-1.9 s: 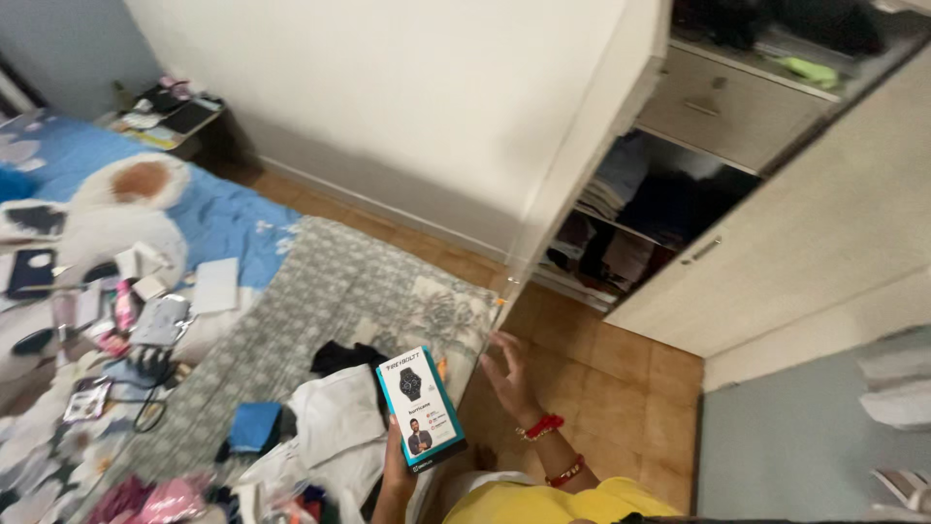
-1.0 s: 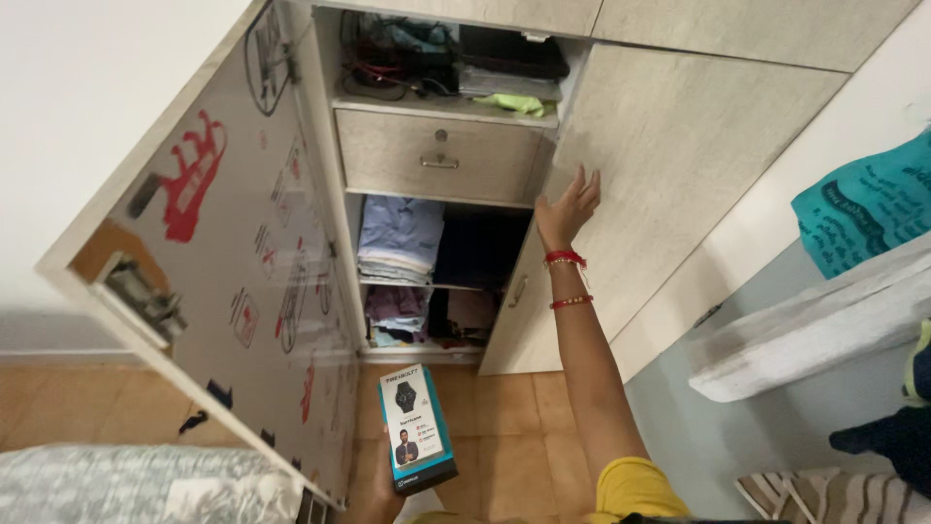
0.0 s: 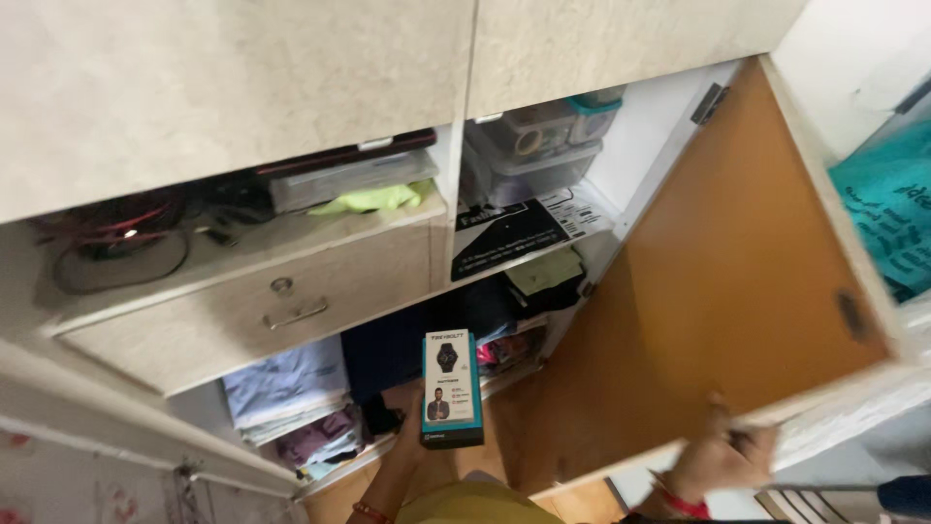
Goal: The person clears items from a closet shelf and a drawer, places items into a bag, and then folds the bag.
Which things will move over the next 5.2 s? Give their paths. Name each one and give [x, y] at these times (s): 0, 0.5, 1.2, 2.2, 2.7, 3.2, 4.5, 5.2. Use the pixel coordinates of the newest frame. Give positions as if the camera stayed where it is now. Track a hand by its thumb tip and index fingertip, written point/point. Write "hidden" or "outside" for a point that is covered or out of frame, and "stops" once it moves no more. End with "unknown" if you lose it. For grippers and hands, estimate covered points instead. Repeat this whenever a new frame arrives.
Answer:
teal and black box: [452, 413] [483, 313] [482, 271] [453, 197] [444, 197] hidden [415, 215] [440, 192]
white smartwatch box: [448, 376] [480, 273] [476, 232] [470, 166] [475, 172] hidden hidden [517, 196]
wardrobe door with brown inner side: [713, 298] [741, 139] stops
pink and white packet: hidden [436, 180] [429, 169] [576, 102] [551, 158] [555, 159] [609, 153] outside
left hand: [427, 382]/[448, 387] [452, 288]/[475, 288] [451, 258]/[464, 254] [482, 209]/[440, 201] [478, 222]/[463, 181] [446, 194]/[430, 173] [464, 173]/[434, 155] [506, 245]/[485, 205]
right hand: [720, 394]/[717, 418] [581, 287]/[607, 270] [421, 209]/[412, 191] [565, 140]/[569, 136] [553, 197]/[555, 198] [543, 208]/[541, 207] [586, 207]/[592, 208] [460, 139]/[455, 117]

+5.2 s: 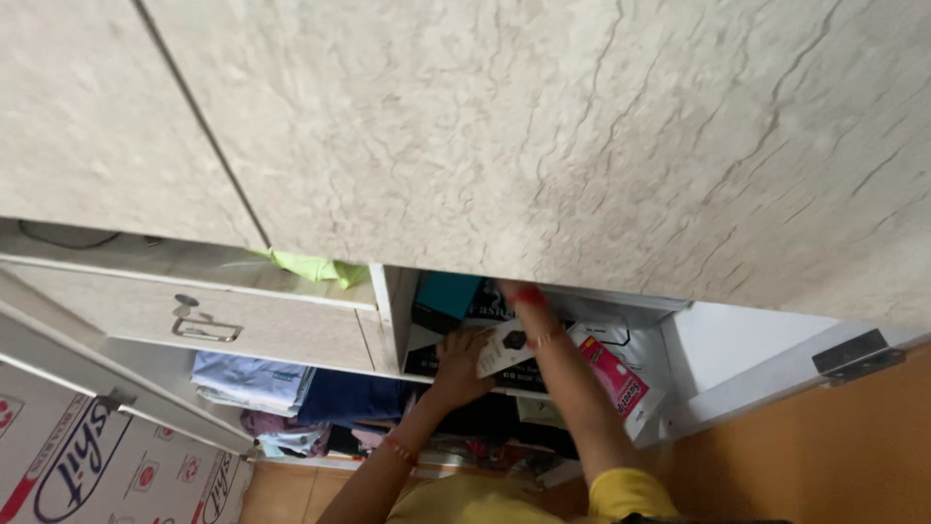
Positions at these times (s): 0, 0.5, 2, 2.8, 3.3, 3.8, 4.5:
teal and black box: [444, 298] [445, 288] [465, 291] hidden hidden hidden hidden
light blue washbag pouch: hidden [509, 318] [576, 397] [577, 404] [616, 391] [600, 411] [590, 414]
left hand: [490, 384]/[487, 330] [472, 312]/[447, 273] [478, 292]/[445, 290] [472, 247]/[452, 230] [509, 373]/[497, 323] [466, 230]/[444, 207] [452, 237]/[439, 222]
right hand: [495, 248]/[497, 224] [504, 272]/[509, 255] [616, 411]/[629, 377] [618, 419]/[629, 386] [654, 411]/[676, 379] [643, 425]/[671, 394] [634, 436]/[661, 405]

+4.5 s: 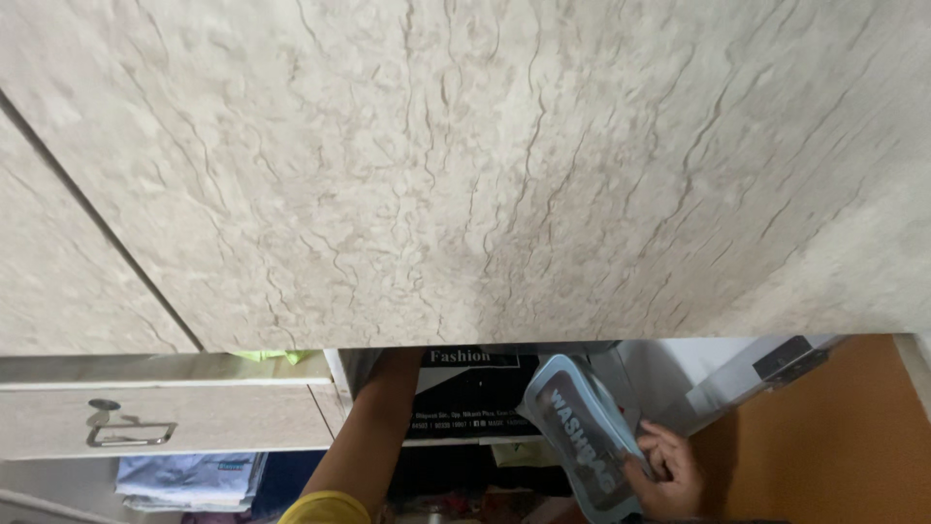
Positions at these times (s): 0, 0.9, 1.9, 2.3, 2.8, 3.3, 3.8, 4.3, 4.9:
light blue washbag pouch: [583, 437] [467, 324] [464, 332] [439, 340] hidden hidden hidden hidden hidden
left hand: [435, 268]/[422, 253] [430, 328]/[419, 312] [417, 300]/[443, 296] [407, 318]/[417, 317] [415, 320]/[413, 313] [417, 275]/[412, 264] [427, 258]/[422, 247] [421, 259]/[418, 249] [427, 262]/[425, 253]
right hand: [629, 455]/[651, 422] [474, 286]/[481, 260] [457, 300]/[474, 270] [452, 289]/[470, 262] [456, 305]/[475, 280] [460, 297]/[480, 272] [448, 219]/[467, 194] [450, 224]/[467, 202] [446, 222]/[461, 201]

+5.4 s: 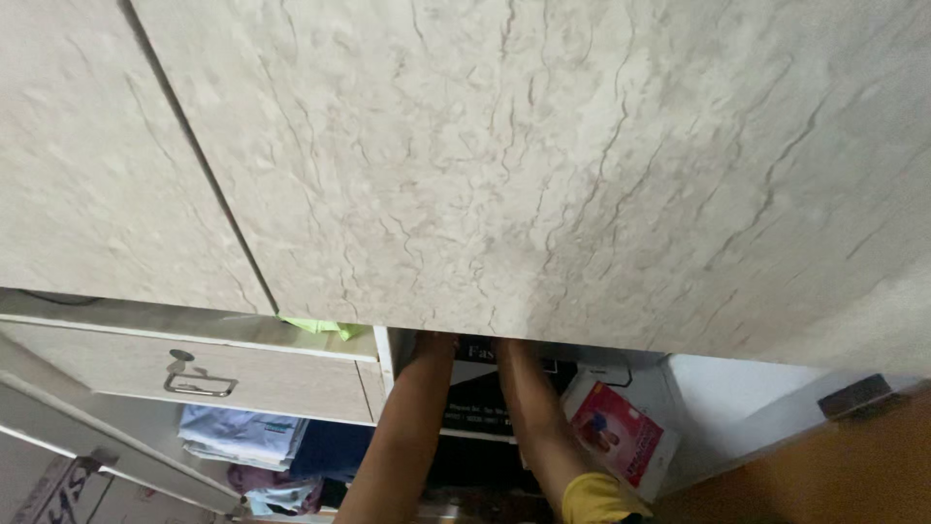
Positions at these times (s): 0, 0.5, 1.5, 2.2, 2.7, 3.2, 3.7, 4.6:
pink and white packet: [618, 429] [618, 429] [618, 429] [624, 389] [546, 360] [490, 305] [521, 306] hidden
left hand: [444, 261]/[443, 250] [428, 258]/[428, 246] [474, 276]/[468, 263] [491, 353]/[475, 325] [493, 355]/[481, 327] stops
right hand: [466, 282]/[480, 262] [486, 248]/[499, 228] [481, 296]/[490, 280] [615, 399]/[656, 361] [574, 355]/[584, 341] [507, 272]/[513, 245] [519, 205]/[525, 185] [490, 291]/[520, 266]

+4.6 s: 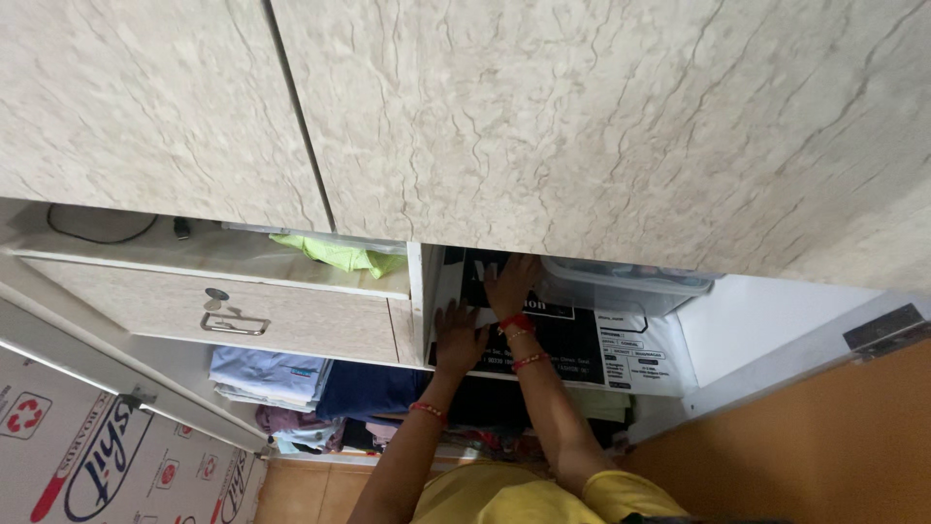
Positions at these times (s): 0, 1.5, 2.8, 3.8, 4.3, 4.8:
left hand: [488, 328]/[475, 307] [503, 281]/[470, 265] [503, 300]/[488, 274] [516, 281]/[509, 264] [527, 273]/[520, 253] [508, 335]/[512, 321]
right hand: [487, 265]/[518, 240] [509, 312]/[516, 291] [507, 302]/[512, 280] [547, 358]/[550, 346] [546, 349]/[547, 341] [548, 350]/[551, 338]

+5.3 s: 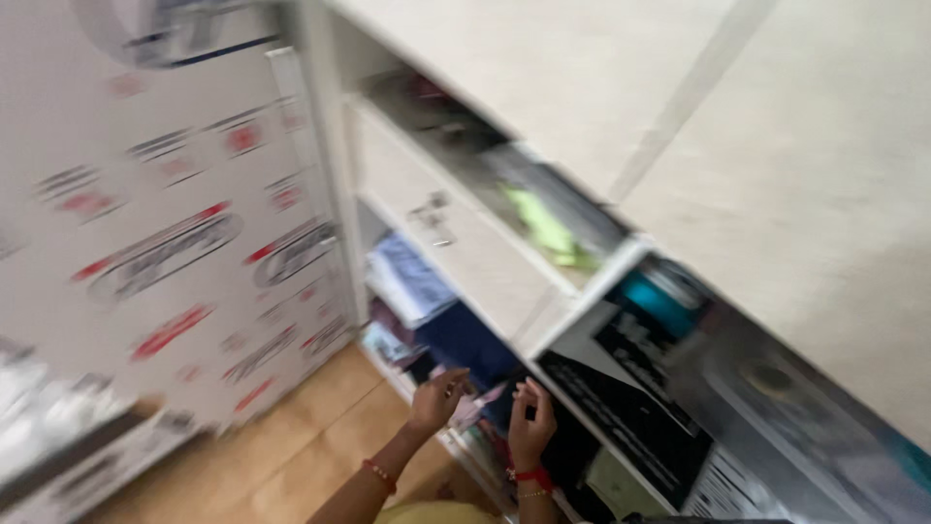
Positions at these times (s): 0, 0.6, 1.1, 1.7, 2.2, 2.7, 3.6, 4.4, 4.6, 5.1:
clear plastic bag of colourful items: hidden outside outside outside outside outside outside outside outside [191, 427]
left hand: [462, 385]/[464, 371] outside outside outside outside outside outside outside outside [84, 409]/[118, 409]
right hand: [524, 391]/[530, 380] outside outside outside outside outside outside outside outside [174, 458]/[180, 446]

